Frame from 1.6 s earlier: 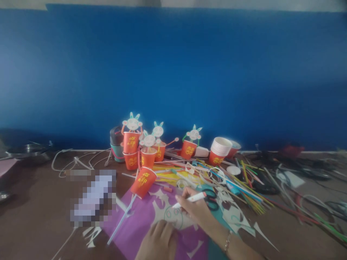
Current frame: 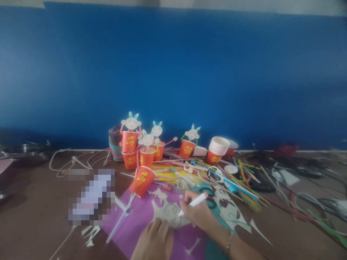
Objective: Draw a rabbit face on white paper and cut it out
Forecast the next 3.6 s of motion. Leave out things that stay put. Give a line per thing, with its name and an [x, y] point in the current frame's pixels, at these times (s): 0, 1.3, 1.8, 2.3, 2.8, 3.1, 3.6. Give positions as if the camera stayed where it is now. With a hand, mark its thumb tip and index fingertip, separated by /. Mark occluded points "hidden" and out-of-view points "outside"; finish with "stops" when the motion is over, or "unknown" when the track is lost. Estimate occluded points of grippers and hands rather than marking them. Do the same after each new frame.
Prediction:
white marker pen: [194, 203] hidden [193, 204] [192, 207] [188, 209] [185, 210] [185, 213]

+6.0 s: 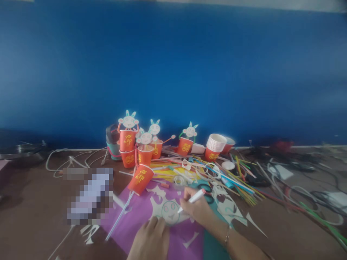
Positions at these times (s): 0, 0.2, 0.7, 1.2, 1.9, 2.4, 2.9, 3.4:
white marker pen: [192, 200] [192, 201] [194, 197] [190, 201] [184, 207] [207, 188] [189, 186] [187, 184]
left hand: [158, 235]/[166, 239] [158, 235]/[165, 239] [159, 235]/[166, 240] [157, 235]/[165, 239] [159, 235]/[165, 239] [152, 222]/[164, 224] [153, 196]/[156, 194] [158, 200]/[159, 198]

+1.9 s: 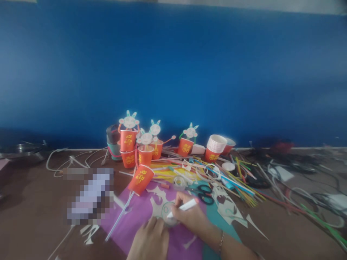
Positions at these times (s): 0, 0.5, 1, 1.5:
white marker pen: [184, 208] [207, 189] [189, 187] [187, 185]
left hand: [159, 236]/[165, 240] [152, 222]/[163, 225] [153, 196]/[156, 195] [158, 201]/[159, 199]
right hand: [173, 206]/[179, 209] [198, 177]/[192, 183] [184, 194]/[180, 176] [187, 195]/[179, 176]

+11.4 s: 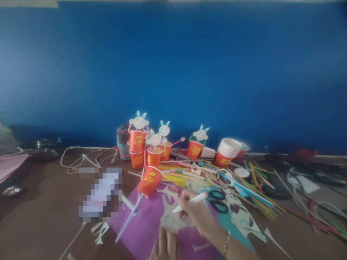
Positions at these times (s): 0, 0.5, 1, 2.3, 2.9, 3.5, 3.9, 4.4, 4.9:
white marker pen: [190, 203] [217, 194] [224, 206] [221, 210] stops
right hand: [179, 201]/[184, 206] [203, 191]/[210, 198] [208, 199]/[217, 208] [205, 204]/[215, 212] [208, 206]/[215, 212] [207, 204]/[215, 212] [209, 205]/[216, 211] [208, 207]/[215, 213] [209, 205]/[216, 211]

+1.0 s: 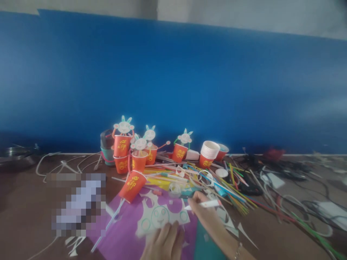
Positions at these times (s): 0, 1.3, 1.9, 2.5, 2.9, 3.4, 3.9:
right hand: [189, 200]/[196, 208] [186, 205]/[195, 212] [189, 207]/[195, 212] [188, 205]/[195, 211] [190, 205]/[196, 211] [189, 208]/[195, 212] [189, 205]/[195, 211]

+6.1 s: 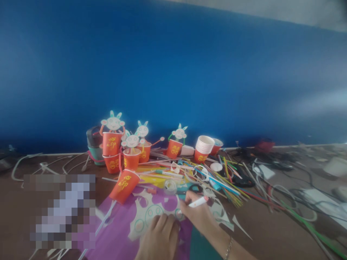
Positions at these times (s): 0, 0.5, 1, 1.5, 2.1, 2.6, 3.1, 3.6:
white marker pen: [194, 204] [195, 204] [195, 204] [196, 203] [195, 200] [193, 202] [188, 209] [161, 176]
pink marker cap: [151, 190] [151, 190] [151, 190] [151, 190] [159, 194] [166, 198] [171, 211] [154, 184]
left hand: [178, 235]/[178, 225] [179, 236]/[178, 224] [181, 237]/[178, 225] [173, 233]/[178, 225] [146, 195]/[156, 191] [163, 199]/[166, 204] [166, 211]/[167, 218] [151, 184]/[153, 182]
right hand: [182, 201]/[189, 207] [183, 201]/[190, 208] [183, 201]/[190, 207] [184, 201]/[190, 206] [184, 191]/[183, 198] [179, 198]/[181, 205] [174, 212]/[176, 215] [198, 191]/[191, 188]

